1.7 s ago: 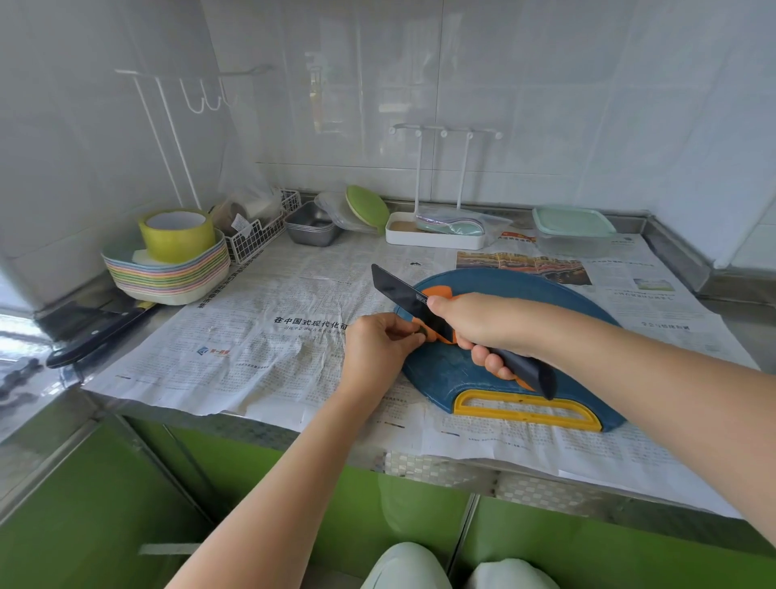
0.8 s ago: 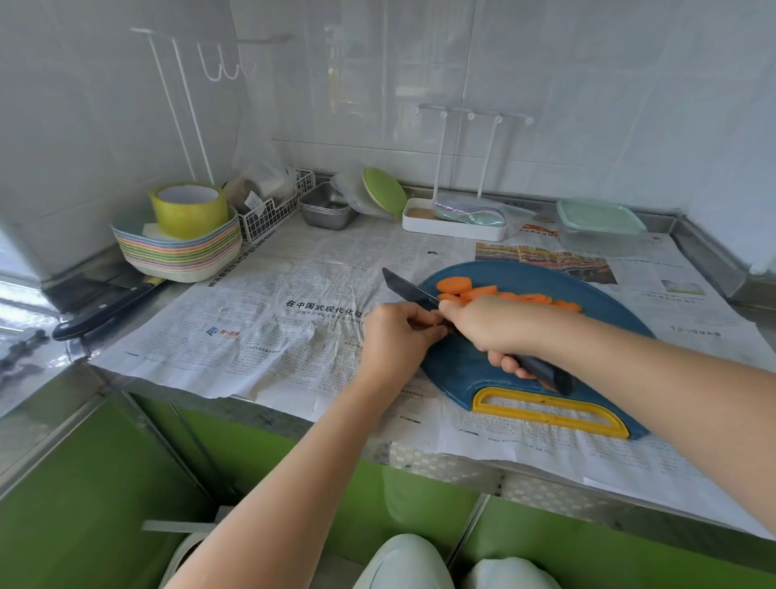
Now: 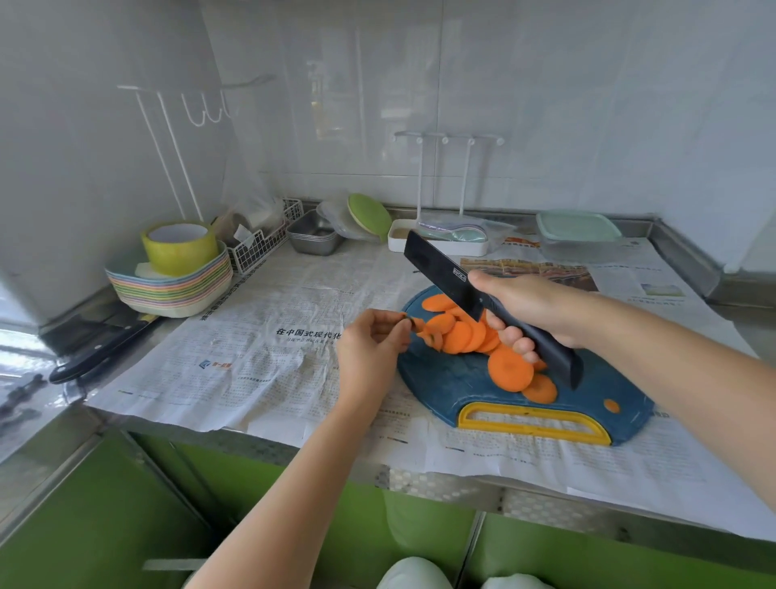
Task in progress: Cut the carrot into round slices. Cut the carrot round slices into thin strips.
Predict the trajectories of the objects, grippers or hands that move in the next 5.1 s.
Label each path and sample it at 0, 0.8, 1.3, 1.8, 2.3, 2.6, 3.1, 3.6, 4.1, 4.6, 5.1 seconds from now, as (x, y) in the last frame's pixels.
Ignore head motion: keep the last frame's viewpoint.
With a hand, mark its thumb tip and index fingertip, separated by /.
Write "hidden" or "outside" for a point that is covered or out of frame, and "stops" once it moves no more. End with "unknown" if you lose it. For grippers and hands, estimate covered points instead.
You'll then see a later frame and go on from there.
black kitchen knife: (477, 300) (573, 305) (589, 305) (555, 309) (564, 281) (594, 286) (634, 301) (653, 309) (603, 286) (568, 281) (557, 287)
carrot stem end: (416, 324) (424, 334) (447, 319) (459, 332) (365, 318) (373, 322) stops
small stack of carrot slices: (446, 330) (446, 330) (446, 330) (446, 330) (446, 330) (446, 330) (446, 330) (446, 330) (446, 330) (446, 330) (440, 302)
left hand: (403, 320)/(403, 321) (415, 317)/(410, 333) (438, 338)/(434, 330) (441, 329)/(443, 332) (371, 302)/(350, 310) (374, 307)/(356, 308) (584, 398)/(565, 352) (626, 371)/(608, 363) (482, 301)/(460, 281) (436, 337)/(430, 325) (443, 302)/(450, 285)
right hand: (464, 270)/(497, 324) (565, 277)/(599, 338) (576, 281)/(612, 344) (540, 296)/(583, 355) (549, 287)/(588, 321) (582, 290)/(607, 320) (618, 305)/(644, 336) (635, 313)/(659, 341) (586, 287)/(606, 324) (554, 283)/(570, 315) (544, 290)/(565, 316)

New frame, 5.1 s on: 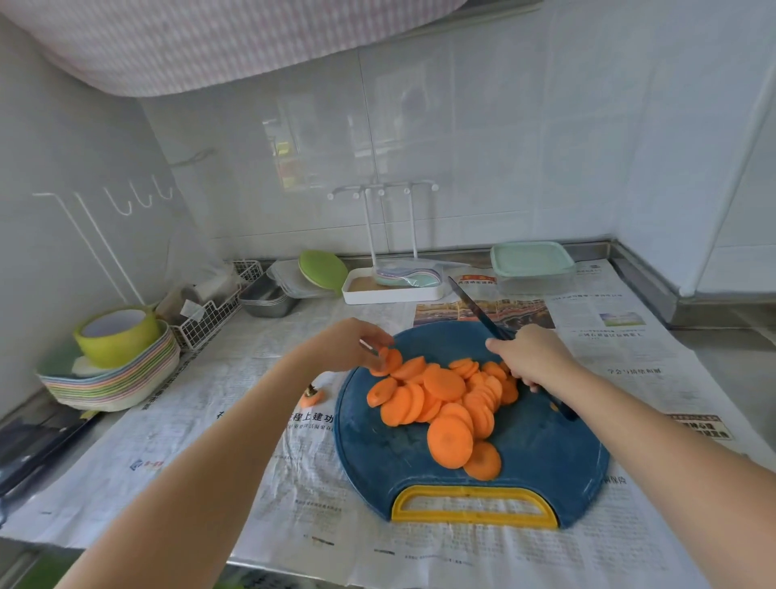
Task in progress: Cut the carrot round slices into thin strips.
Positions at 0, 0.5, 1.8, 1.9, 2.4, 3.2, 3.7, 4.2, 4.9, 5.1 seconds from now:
black kitchen knife: (501, 335) (496, 335) (496, 337) (496, 337) (495, 336) (495, 337) (496, 337) (495, 338) (498, 333) (519, 314)
small stack of carrot slices: (387, 362) (406, 364) (380, 387) (378, 388) (381, 385) (400, 396) (382, 378) (389, 356) (447, 357) (438, 350)
left hand: (385, 365)/(394, 344) (414, 360)/(419, 350) (386, 411)/(391, 379) (384, 412)/(386, 380) (396, 402)/(389, 379) (427, 427)/(413, 375) (397, 402)/(396, 364) (408, 386)/(411, 345) (459, 398)/(456, 357) (440, 381)/(428, 346)
right hand: (489, 339)/(511, 367) (485, 339)/(512, 357) (484, 341)/(512, 361) (484, 341)/(512, 361) (484, 341)/(511, 359) (484, 343)/(508, 357) (485, 343)/(510, 362) (484, 343)/(509, 362) (486, 337)/(511, 362) (502, 300)/(535, 351)

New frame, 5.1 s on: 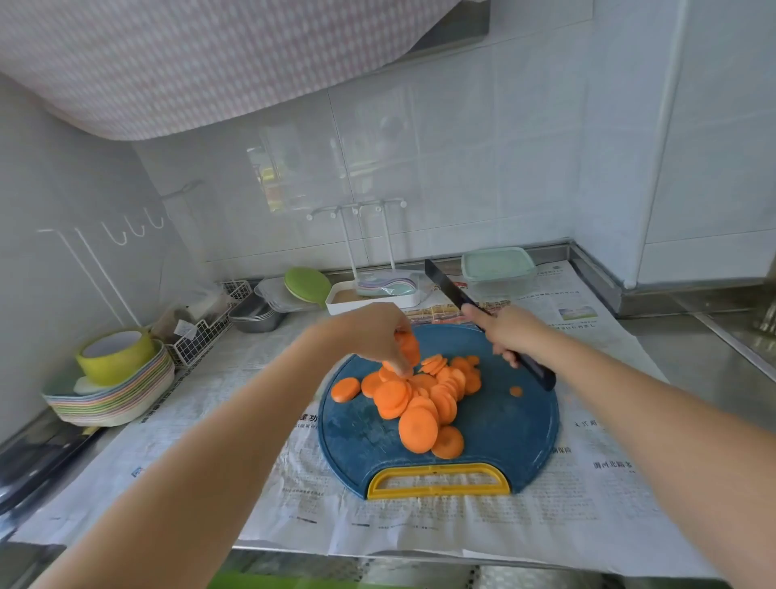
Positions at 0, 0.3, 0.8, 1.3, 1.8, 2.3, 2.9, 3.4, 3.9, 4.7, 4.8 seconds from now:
black kitchen knife: (477, 312) (499, 358) (500, 441) (472, 381) (472, 371) (513, 399) (497, 420) (468, 432) (468, 432) (472, 414) (471, 410)
small stack of carrot slices: (405, 349) (341, 397) (338, 427) (346, 415) (351, 403) (410, 421) (409, 424) (402, 424) (404, 427) (410, 427) (410, 426)
pile of round carrot slices: (424, 395) (424, 395) (422, 391) (404, 358) (403, 353) (416, 360) stops
left hand: (408, 376)/(398, 347) (349, 418)/(348, 384) (345, 450)/(335, 423) (351, 439)/(351, 405) (360, 430)/(369, 388) (417, 448)/(411, 404) (417, 448)/(400, 397) (418, 442)/(392, 386) (420, 443)/(409, 394) (411, 440)/(409, 402) (411, 440)/(409, 402)
right hand: (461, 301)/(493, 345) (483, 333)/(541, 370) (479, 423)/(554, 444) (454, 369)/(510, 385) (456, 353)/(510, 376) (493, 381)/(546, 411) (478, 398)/(530, 440) (449, 411)/(496, 453) (449, 411)/(497, 456) (454, 382)/(494, 432) (453, 378)/(493, 428)

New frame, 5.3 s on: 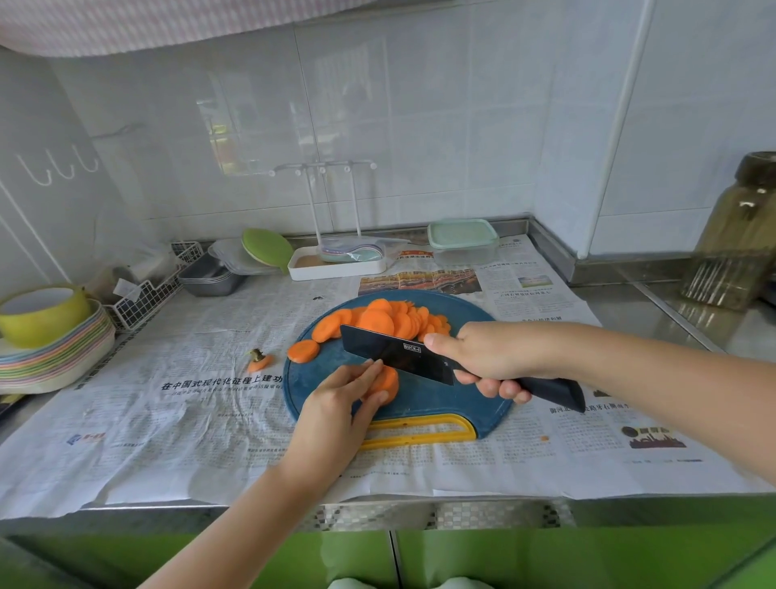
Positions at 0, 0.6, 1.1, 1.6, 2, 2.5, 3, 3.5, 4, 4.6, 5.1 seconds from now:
black kitchen knife: (444, 364) (432, 376) (430, 377) (436, 362) (434, 365) (433, 365) (431, 362) (419, 379) (422, 372) (425, 357) (425, 365)
right hand: (424, 336)/(467, 379) (411, 352)/(456, 392) (416, 349)/(457, 391) (414, 333)/(457, 375) (410, 338)/(454, 379) (407, 339)/(455, 376) (406, 336)/(455, 370) (399, 358)/(446, 402) (408, 346)/(448, 387) (405, 328)/(452, 367) (400, 339)/(450, 376)

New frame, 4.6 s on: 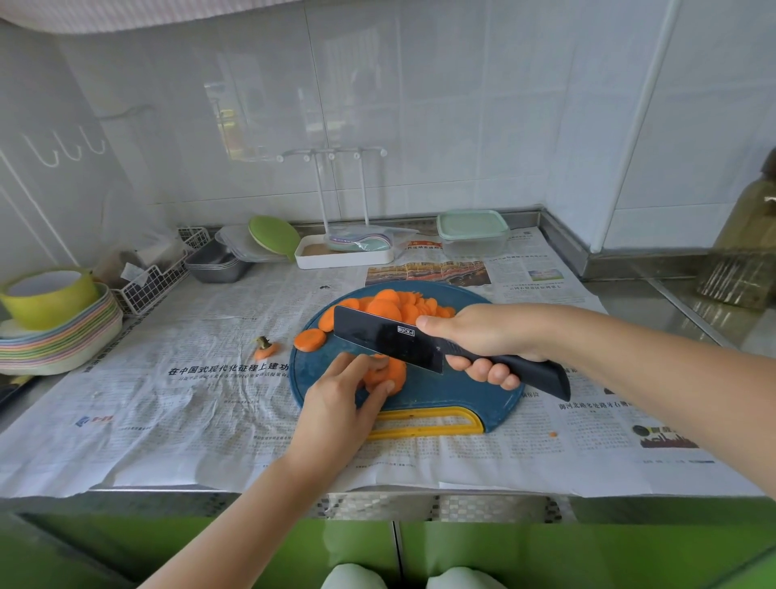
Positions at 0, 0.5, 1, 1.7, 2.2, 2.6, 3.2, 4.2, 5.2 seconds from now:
black kitchen knife: (434, 349) (433, 357) (426, 358) (412, 369) (420, 358) (427, 349) (421, 356) (403, 368) (419, 358)
right hand: (414, 319)/(461, 360) (408, 330)/(459, 368) (400, 331)/(451, 368) (393, 347)/(442, 388) (401, 334)/(446, 374) (405, 319)/(451, 358) (396, 329)/(444, 369) (388, 348)/(432, 386) (396, 328)/(440, 372)

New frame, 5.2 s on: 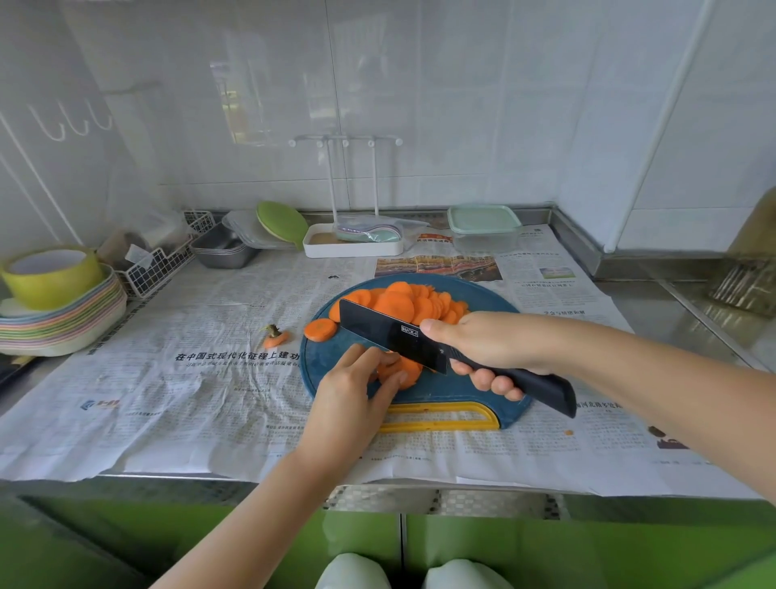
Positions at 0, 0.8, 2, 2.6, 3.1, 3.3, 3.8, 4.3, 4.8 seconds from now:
right hand: (417, 321)/(461, 367) (410, 325)/(459, 367) (414, 332)/(450, 381) (418, 320)/(453, 369) (416, 319)/(456, 366) (416, 321)/(456, 368) (414, 323)/(456, 371) (412, 327)/(453, 375) (413, 329)/(451, 377)

